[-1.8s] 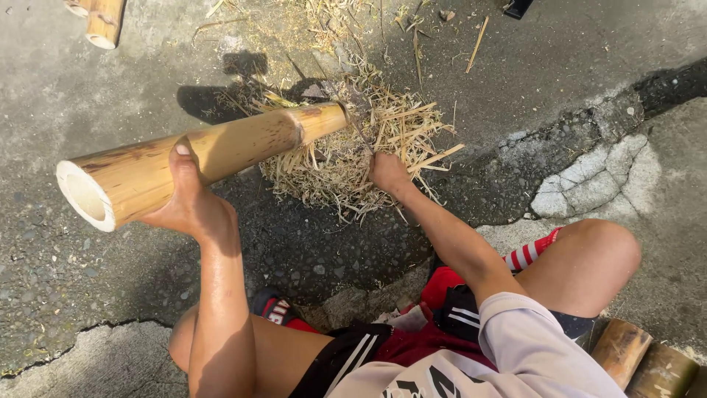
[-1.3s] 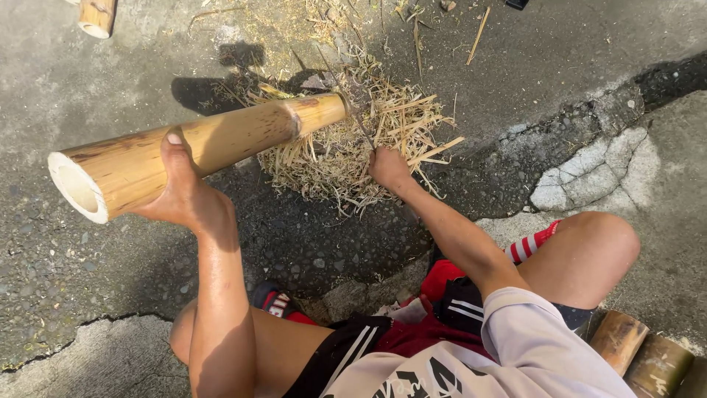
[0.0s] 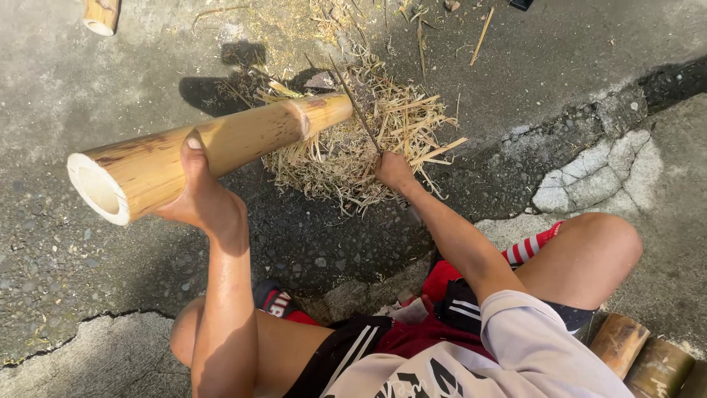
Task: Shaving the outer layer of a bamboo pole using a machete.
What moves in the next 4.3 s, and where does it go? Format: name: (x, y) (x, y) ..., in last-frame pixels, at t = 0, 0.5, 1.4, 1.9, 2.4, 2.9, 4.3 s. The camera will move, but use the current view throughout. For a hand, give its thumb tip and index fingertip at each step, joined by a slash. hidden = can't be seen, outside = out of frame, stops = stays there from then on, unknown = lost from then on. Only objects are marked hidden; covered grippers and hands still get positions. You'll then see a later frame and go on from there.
machete: (359, 112) (372, 126) (308, 99) (315, 109) (347, 96) (343, 105) (317, 103)
left hand: (192, 141)/(140, 139) (201, 169)/(136, 133) (215, 174)/(146, 146) (210, 172)/(148, 142) (205, 169)/(149, 141) (206, 169)/(144, 140) (213, 161)/(163, 140)
right hand: (378, 160)/(385, 164) (387, 172)/(391, 182) (350, 158)/(357, 163) (355, 150)/(360, 156) (375, 146)/(381, 150) (371, 148)/(377, 152) (355, 153)/(360, 160)

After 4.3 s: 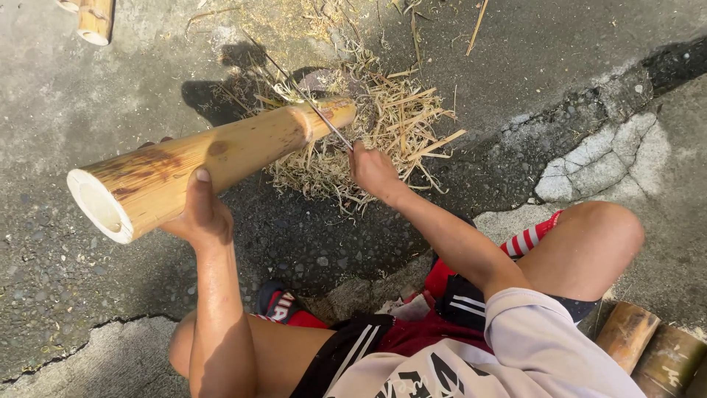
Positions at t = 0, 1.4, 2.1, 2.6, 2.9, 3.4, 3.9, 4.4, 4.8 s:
machete: (308, 99) (297, 105) (313, 96) (301, 106) (328, 97) (333, 115) (325, 107) (360, 101) (342, 110)
left hand: (199, 170)/(148, 150) (200, 176)/(149, 152) (198, 172)/(148, 159) (195, 174)/(149, 157) (193, 174)/(146, 157) (194, 178)/(142, 156) (197, 178)/(142, 154) (196, 180)/(141, 157) (186, 180)/(140, 162)
right hand: (349, 149)/(356, 157) (345, 152)/(353, 157) (353, 152)/(360, 157) (350, 151)/(358, 155) (359, 148)/(367, 155) (369, 151)/(377, 153) (367, 148)/(374, 153) (378, 139)/(384, 143) (367, 148)/(374, 151)

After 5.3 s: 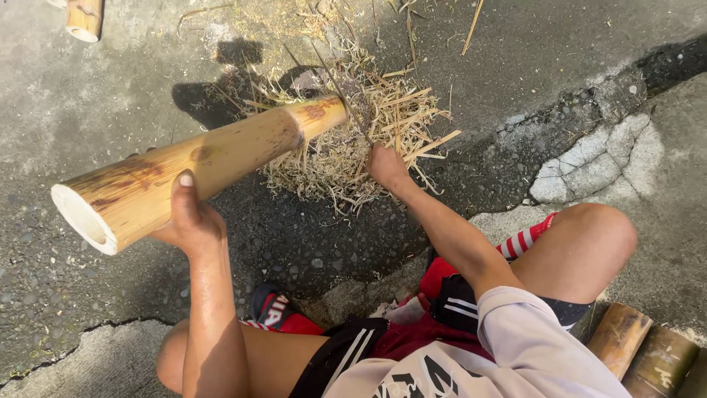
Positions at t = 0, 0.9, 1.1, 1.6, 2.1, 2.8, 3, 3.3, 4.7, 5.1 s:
long yellow bamboo pole: (203, 163) (207, 157) (203, 156) (211, 160) (207, 155) (193, 151) (194, 150) (191, 156) (204, 173) (204, 174)
machete: (346, 104) (345, 103) (300, 105) (320, 106) (357, 97) (375, 117) (372, 129) (346, 113) (312, 117) (313, 118)
left hand: (184, 177)/(138, 162) (182, 173)/(140, 163) (182, 171)/(141, 160) (189, 176)/(143, 158) (191, 180)/(137, 157) (171, 168)/(107, 142) (177, 182)/(109, 136) (161, 179)/(97, 135) (177, 204)/(113, 165) (179, 205)/(108, 165)
right hand: (368, 151)/(376, 157) (367, 144)/(373, 151) (352, 150)/(358, 150) (362, 146)/(370, 150) (376, 146)/(384, 150) (382, 164)/(384, 173) (382, 177)/(381, 182) (369, 182)/(365, 166) (359, 159)/(368, 162) (366, 158)/(374, 159)

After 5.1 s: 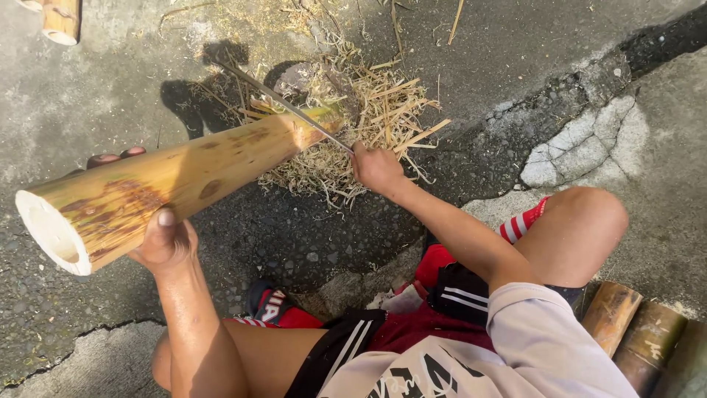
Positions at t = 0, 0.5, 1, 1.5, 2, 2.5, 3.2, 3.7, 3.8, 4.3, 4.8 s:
machete: (299, 113) (281, 118) (305, 114) (305, 98) (298, 120) (332, 114) (302, 106) (290, 115) (302, 112) (339, 105) (325, 102)
left hand: (163, 207)/(87, 170) (155, 209)/(87, 179) (151, 209)/(88, 177) (140, 206)/(83, 171) (149, 209)/(83, 172) (148, 212)/(84, 175) (151, 218)/(100, 192) (155, 216)/(98, 189) (150, 218)/(97, 190) (152, 222)/(99, 188) (157, 228)/(93, 191)
right hand: (355, 150)/(363, 151) (338, 163)/(347, 165) (343, 154)/(351, 157) (348, 151)/(357, 155) (346, 155)/(354, 154) (367, 154)/(372, 153) (340, 152)/(348, 156) (335, 157)/(345, 159) (342, 153)/(351, 155) (363, 152)/(371, 159) (355, 150)/(362, 154)

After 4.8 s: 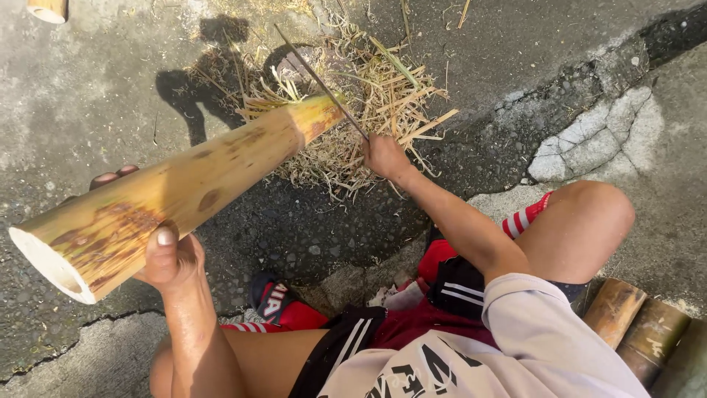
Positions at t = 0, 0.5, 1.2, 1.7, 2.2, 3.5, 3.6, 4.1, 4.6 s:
long yellow bamboo pole: (186, 186) (187, 189) (183, 182) (183, 184) (189, 179) (173, 209) stops
machete: (330, 96) (335, 107) (313, 105) (337, 109) (323, 105) (301, 120) (292, 143) (293, 140) (310, 120)
left hand: (159, 233)/(93, 195) (160, 227)/(96, 193) (157, 229)/(96, 191) (156, 229)/(93, 196) (154, 228)/(101, 191) (139, 251)/(101, 223) (133, 248)/(103, 219) (102, 256)/(89, 230) (113, 253)/(92, 228)
right hand: (360, 146)/(368, 150) (366, 149)/(375, 154) (354, 152)/(365, 156) (365, 149)/(373, 153) (365, 155)/(374, 155) (342, 169)/(350, 179) (339, 179)/(345, 179) (344, 179)/(349, 180) (350, 169)/(358, 177)

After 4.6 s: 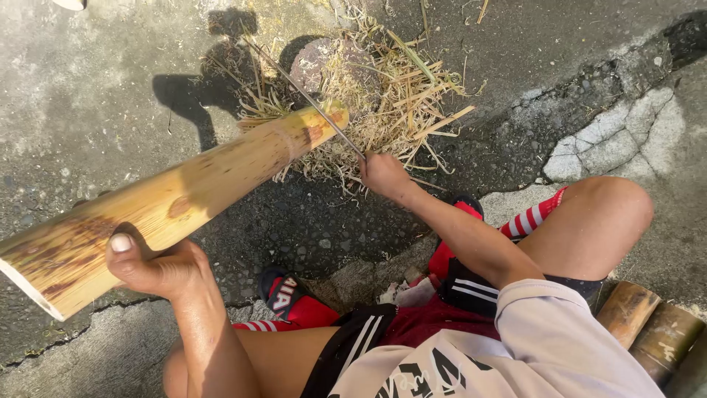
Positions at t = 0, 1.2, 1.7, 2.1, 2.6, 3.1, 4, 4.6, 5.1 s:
machete: (317, 107) (342, 110) (276, 130) (288, 124) (311, 115) (313, 114) (316, 119) (329, 117) (326, 125)
left hand: (114, 244)/(92, 216) (100, 252)/(79, 223) (111, 248)/(95, 213) (114, 251)/(94, 210) (112, 243)/(81, 217) (111, 238)/(78, 218) (98, 249)/(78, 215) (97, 245)/(69, 224) (95, 263)/(72, 228)
right hand: (357, 160)/(365, 168) (371, 151)/(381, 161) (341, 170)/(349, 165) (348, 158)/(358, 160) (352, 163)/(356, 163) (361, 171)/(365, 166) (363, 162)/(367, 157) (369, 157)/(374, 155) (368, 162)/(376, 159)

